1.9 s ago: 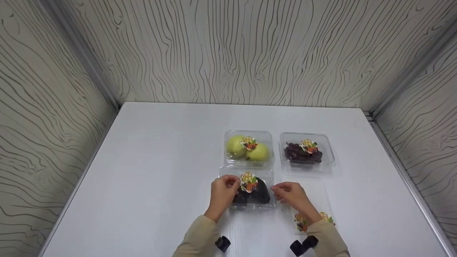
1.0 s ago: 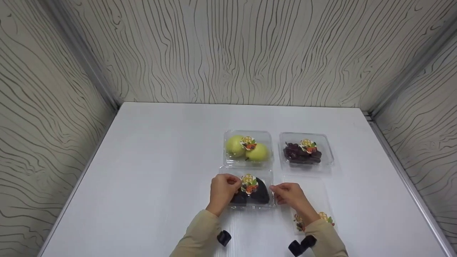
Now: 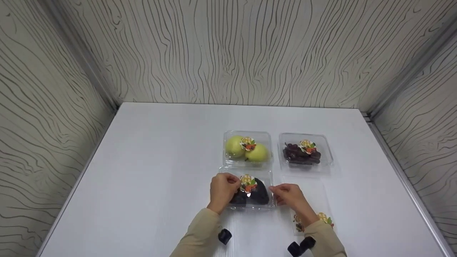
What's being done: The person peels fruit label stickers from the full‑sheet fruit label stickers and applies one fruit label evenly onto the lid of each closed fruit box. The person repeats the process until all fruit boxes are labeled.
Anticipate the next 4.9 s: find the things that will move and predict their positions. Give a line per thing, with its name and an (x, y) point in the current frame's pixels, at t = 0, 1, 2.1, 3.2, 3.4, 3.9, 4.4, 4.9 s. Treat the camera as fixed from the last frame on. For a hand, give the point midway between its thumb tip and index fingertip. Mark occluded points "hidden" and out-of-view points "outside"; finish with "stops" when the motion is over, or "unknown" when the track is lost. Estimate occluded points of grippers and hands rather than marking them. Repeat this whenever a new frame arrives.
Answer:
left hand: (245, 188) (244, 189) (245, 190) (245, 189) (244, 189) (244, 188) (247, 188) (263, 196)

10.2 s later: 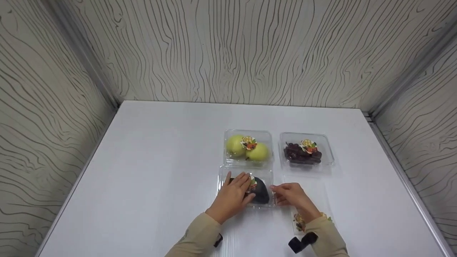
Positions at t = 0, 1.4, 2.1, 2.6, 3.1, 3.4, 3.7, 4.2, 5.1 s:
left hand: (258, 192) (247, 195) (262, 197) (256, 190) (262, 196) (254, 197) (242, 195) (228, 189) (221, 189)

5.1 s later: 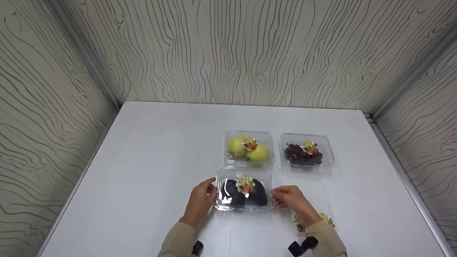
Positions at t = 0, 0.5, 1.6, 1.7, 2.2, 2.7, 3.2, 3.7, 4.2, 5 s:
clear plastic box of dark avocados: (244, 191) (238, 191) (217, 187) (215, 186) (207, 184) (197, 183) (194, 181) (194, 181) (193, 175) (191, 168)
colorful fruit label sticker: (246, 185) (239, 185) (217, 181) (215, 180) (206, 179) (198, 177) (194, 175) (194, 175) (193, 169) (191, 162)
left hand: (221, 190) (215, 190) (195, 188) (193, 187) (184, 186) (175, 184) (171, 185) (170, 189) (169, 184) (168, 178)
right hand: (276, 200) (270, 201) (248, 199) (246, 199) (237, 198) (228, 196) (223, 202) (222, 206) (221, 198) (219, 191)

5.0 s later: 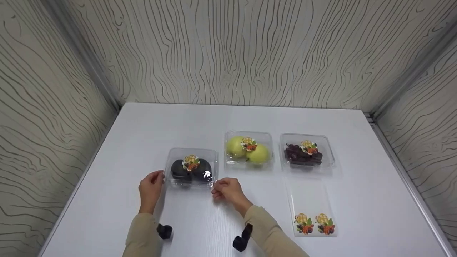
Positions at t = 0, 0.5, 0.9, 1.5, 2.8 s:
clear plastic box of dark avocados: (191, 168) (191, 168) (191, 165) (191, 161) (190, 152)
colorful fruit label sticker: (191, 163) (190, 162) (190, 158) (190, 155) (189, 146)
left hand: (168, 180) (168, 182) (169, 180) (178, 181) (187, 172)

